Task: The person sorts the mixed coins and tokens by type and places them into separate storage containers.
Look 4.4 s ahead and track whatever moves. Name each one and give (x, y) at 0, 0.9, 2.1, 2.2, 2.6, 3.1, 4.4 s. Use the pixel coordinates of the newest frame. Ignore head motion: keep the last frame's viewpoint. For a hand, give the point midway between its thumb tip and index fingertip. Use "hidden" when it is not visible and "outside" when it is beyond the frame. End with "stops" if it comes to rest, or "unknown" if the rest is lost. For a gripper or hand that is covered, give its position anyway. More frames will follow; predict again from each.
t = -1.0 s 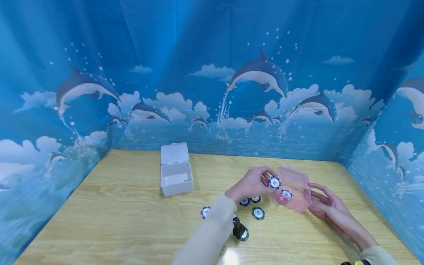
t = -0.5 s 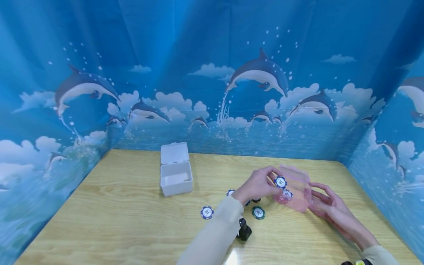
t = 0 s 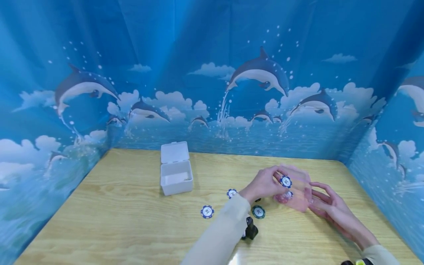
blue and white poker chip: (286, 181) (285, 194) stops
black poker chip: (256, 198) (256, 198) (255, 197) (255, 197) (255, 195) (254, 195) (261, 185)
left hand: (288, 185) (273, 182) (257, 199) (257, 199) (255, 198) (256, 198) (262, 188)

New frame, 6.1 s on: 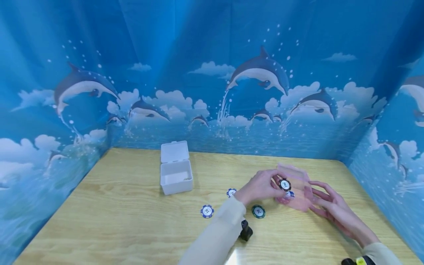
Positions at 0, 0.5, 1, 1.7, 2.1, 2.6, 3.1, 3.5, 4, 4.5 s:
black poker chip: (285, 185) (287, 199) stops
left hand: (287, 188) (287, 189) (274, 186) (266, 195) (264, 207) (259, 214) (257, 214) (259, 212) stops

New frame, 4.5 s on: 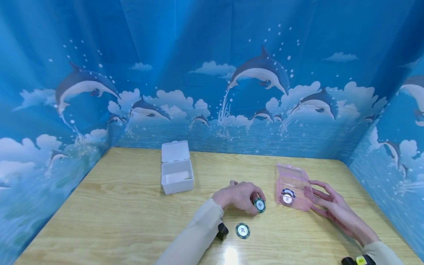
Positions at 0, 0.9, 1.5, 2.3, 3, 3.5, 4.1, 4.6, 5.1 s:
green poker chip: (260, 205) (266, 187) (278, 185) (284, 182) (284, 189) stops
left hand: (260, 209) (267, 190) (281, 188) (287, 186) (285, 188) (274, 186) (259, 186) (250, 191) (246, 200)

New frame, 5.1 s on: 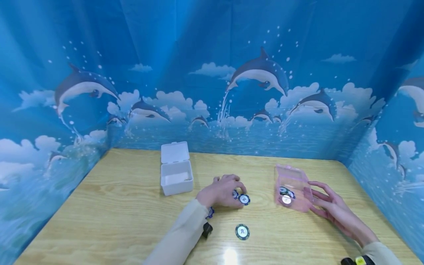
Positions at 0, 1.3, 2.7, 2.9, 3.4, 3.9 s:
dark blue poker chip: (244, 199) (245, 200) (275, 186) (278, 185) (283, 185) (283, 196)
left hand: (245, 201) (244, 202) (276, 190) (281, 189) (286, 188) (281, 187)

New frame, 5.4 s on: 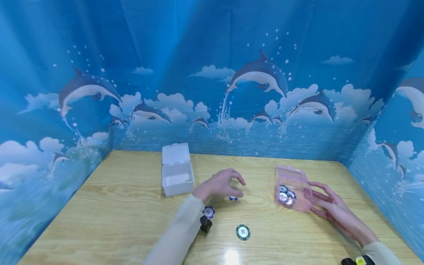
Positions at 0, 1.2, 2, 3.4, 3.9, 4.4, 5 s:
blue and white poker chip: (233, 197) (234, 194) (234, 195) (249, 187) (262, 185) (274, 183) (285, 183)
left hand: (244, 191) (234, 197) (234, 198) (250, 191) (264, 189) (277, 186) (287, 187)

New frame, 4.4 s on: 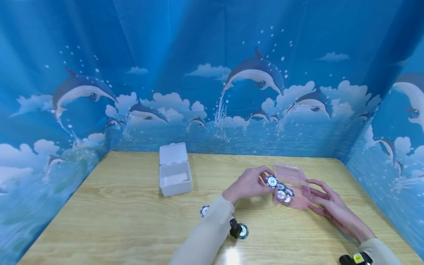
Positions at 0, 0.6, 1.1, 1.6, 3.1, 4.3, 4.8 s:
blue and white poker chip: (272, 181) (282, 181) (281, 193) stops
left hand: (275, 185) (284, 185) (283, 185) (276, 181) (252, 199) (240, 232) (240, 234)

